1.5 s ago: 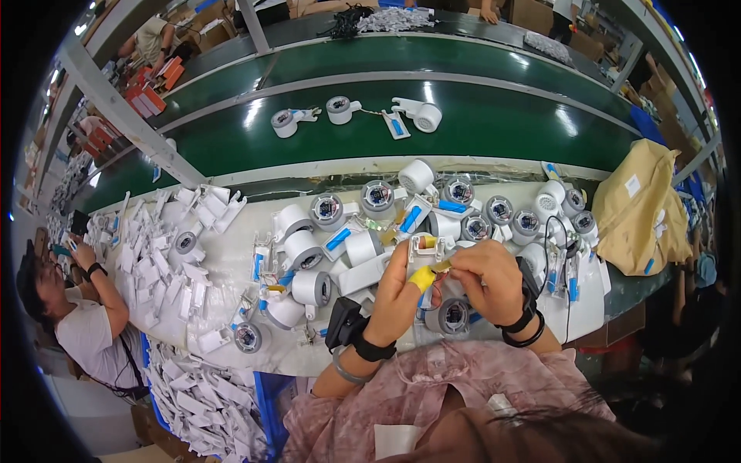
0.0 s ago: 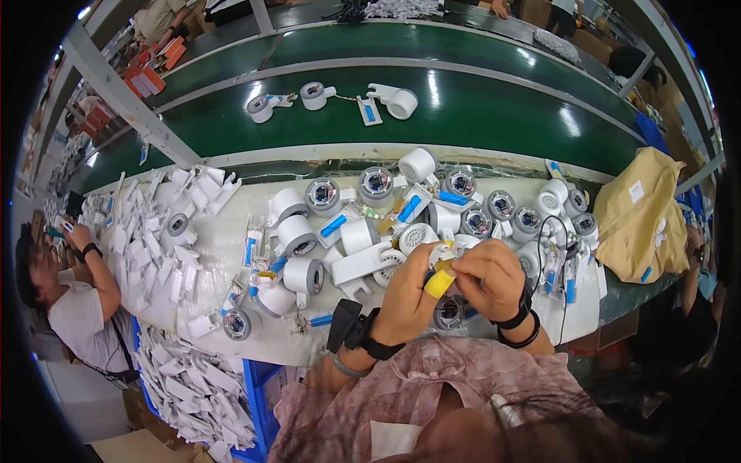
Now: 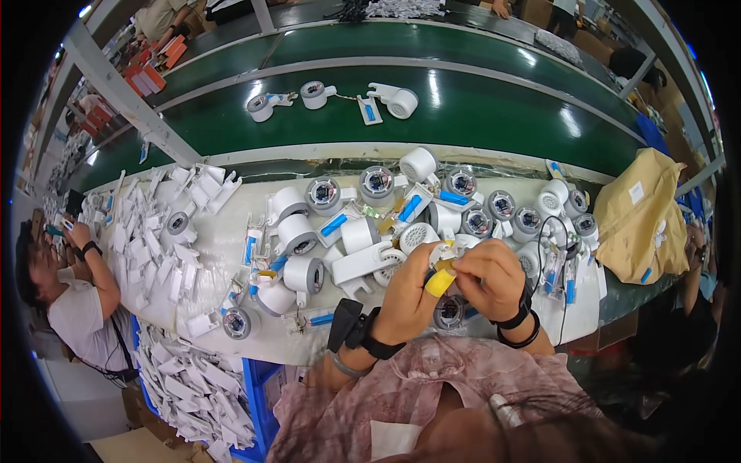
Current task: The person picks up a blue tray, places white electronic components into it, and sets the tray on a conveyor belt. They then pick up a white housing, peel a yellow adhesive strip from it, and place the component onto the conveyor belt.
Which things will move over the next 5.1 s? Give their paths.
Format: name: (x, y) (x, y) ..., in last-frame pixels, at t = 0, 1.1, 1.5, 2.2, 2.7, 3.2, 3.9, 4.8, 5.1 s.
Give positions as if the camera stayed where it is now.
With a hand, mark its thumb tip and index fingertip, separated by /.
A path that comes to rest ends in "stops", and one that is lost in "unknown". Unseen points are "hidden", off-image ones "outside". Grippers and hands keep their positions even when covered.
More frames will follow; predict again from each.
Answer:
white mini fan assembly with blue battery: (443, 272) (485, 136) (471, 124) stops
white mini fan assembly with grey rim: (265, 106) (265, 106) (265, 106) (230, 113) (235, 136) (228, 165) (219, 226) stops
white mini fan assembly with wired handle: (328, 97) (328, 97) (328, 97) (328, 97) (328, 97) (328, 97) (301, 98) (451, 281) (469, 267)
white mini fan assembly with round grille: (397, 101) (397, 101) (397, 101) (351, 96) (334, 111) (354, 204) stops
left hand: (443, 273)/(442, 246) (424, 256)/(418, 216) (321, 284)/(323, 243) (233, 131)/(220, 108) (237, 137)/(230, 136) (231, 222)/(226, 209) (243, 266)/(244, 253) (436, 244)/(449, 236) (468, 279)/(466, 267)
right hand: (456, 271)/(458, 263) (497, 114)/(498, 114) (432, 103)/(436, 95) (359, 127)/(352, 102) (335, 122)/(326, 125) (318, 140)/(300, 136) (326, 107)/(321, 101) (462, 306)/(456, 295) (468, 266)/(464, 230)

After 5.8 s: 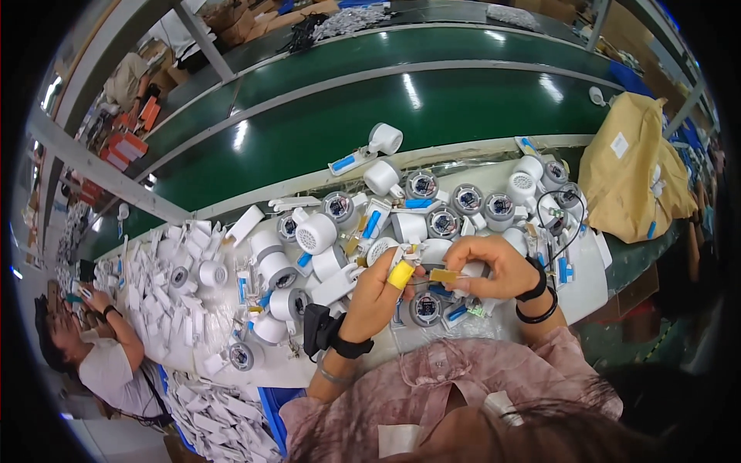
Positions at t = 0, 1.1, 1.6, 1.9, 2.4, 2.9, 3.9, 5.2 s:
left hand: (406, 268)/(414, 250) (412, 289)/(423, 256) (417, 295)/(425, 258) (421, 299)/(428, 259) (421, 305)/(426, 265) (432, 300)/(427, 267) (430, 289)/(425, 265) (374, 265)/(374, 254)
right hand: (459, 290)/(455, 277) (451, 276)/(455, 270) (446, 284)/(444, 279) (447, 286)/(445, 280) (446, 287)/(444, 281) (448, 287)/(445, 283) (434, 297)/(441, 279) (434, 305)/(429, 274)

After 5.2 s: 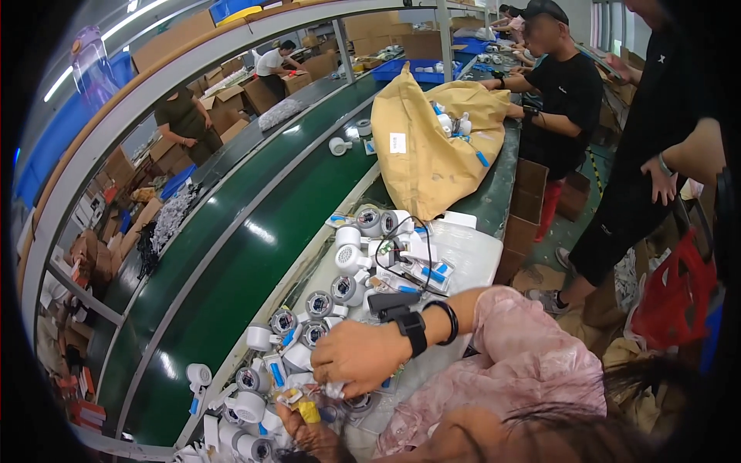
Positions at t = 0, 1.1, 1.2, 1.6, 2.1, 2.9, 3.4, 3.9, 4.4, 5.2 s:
white mini fan assembly with wired handle: (322, 394) (309, 368) (307, 367) (300, 366) (306, 370) (301, 370) (282, 348) (252, 291) (193, 333) (193, 333)
left hand: (296, 398)/(292, 390) (316, 389)/(305, 384) (314, 388)/(304, 383) (308, 388)/(301, 385) (314, 386)/(302, 378) (306, 391)/(296, 380) (288, 396)/(266, 384) (298, 388)/(286, 373) (298, 374)/(279, 355) (317, 403)/(288, 373)
right hand: (350, 391)/(324, 377) (349, 362)/(287, 352) (348, 365)/(281, 346) (340, 363)/(275, 346) (340, 359)/(298, 357) (341, 361)/(276, 356) (308, 341)/(255, 328) (248, 288)/(237, 269) (212, 372)/(198, 370) (236, 324)/(237, 340)

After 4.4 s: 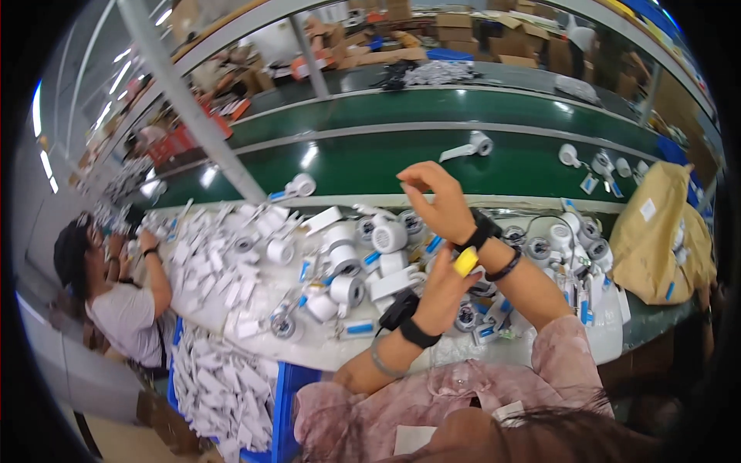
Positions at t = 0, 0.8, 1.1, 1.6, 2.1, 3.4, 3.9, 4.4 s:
white mini fan assembly with blue battery: (296, 188) (296, 188) (296, 188) (296, 188) (296, 188) (296, 188) (296, 188) (284, 174)
left hand: (468, 257)/(464, 233) (459, 288)/(458, 249) (317, 197)/(327, 193) (393, 171)/(442, 169) (464, 234)/(469, 204) (505, 316)/(513, 281) (412, 214)/(413, 184) (279, 189)/(273, 182)
right hand: (411, 189)/(404, 176) (478, 183)/(467, 192) (508, 199)/(500, 209) (416, 287)/(397, 227) (417, 321)/(384, 268) (436, 271)/(438, 268) (506, 240)/(505, 236) (545, 237)/(545, 234)

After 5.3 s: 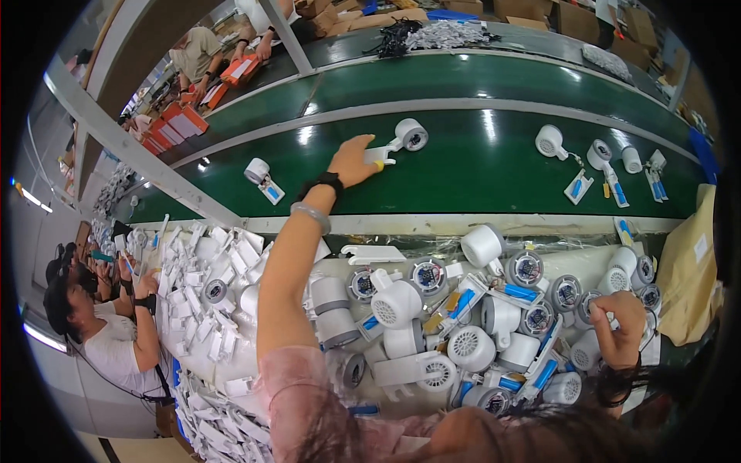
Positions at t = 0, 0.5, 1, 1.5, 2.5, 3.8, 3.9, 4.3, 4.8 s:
white mini fan assembly with wired handle: (399, 140) (460, 142) hidden hidden hidden (546, 215) stops
white mini fan assembly with circuit board: (557, 152) (557, 152) (557, 152) (557, 152) (557, 152) (614, 284) (606, 322) (578, 386) (568, 340)
left hand: (374, 160)/(370, 138) (381, 152)/(376, 150) (424, 188)/(415, 166) (536, 379)/(548, 327) (408, 155)/(390, 133) (623, 300)/(616, 254) (618, 345)/(613, 302) (533, 410)/(548, 386) (548, 332)/(566, 295)
right hand: (597, 311)/(598, 310) (583, 313)/(587, 308) (573, 328)/(575, 311) (526, 432)/(537, 359) (544, 376)/(555, 333) (611, 319)/(644, 273) (608, 328)/(638, 281) (611, 349)/(594, 365) (574, 362)/(577, 354)

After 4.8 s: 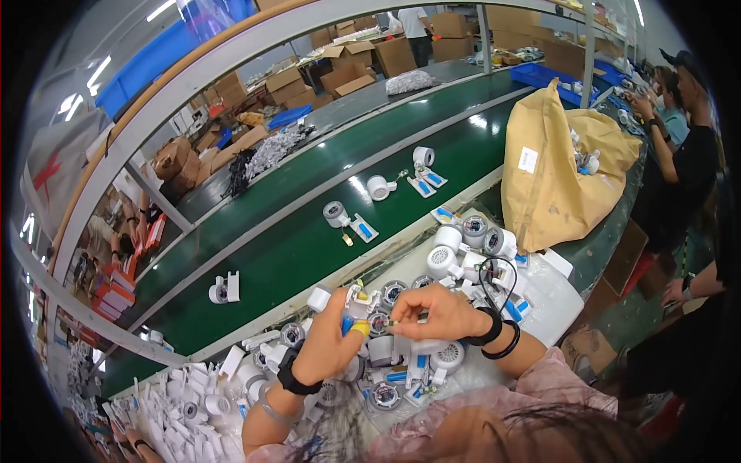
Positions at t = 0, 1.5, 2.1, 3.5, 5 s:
white mini fan assembly with circuit board: (382, 322) (387, 308) (386, 306) (394, 308) hidden
left hand: (359, 326)/(358, 298) (379, 330)/(384, 296) (380, 330)/(384, 295) (394, 321)/(392, 299) (244, 273)/(233, 267)
right hand: (398, 333)/(399, 327) (405, 316)/(398, 312) (407, 315)/(400, 314) (403, 317)/(397, 312) (386, 321)/(382, 314)

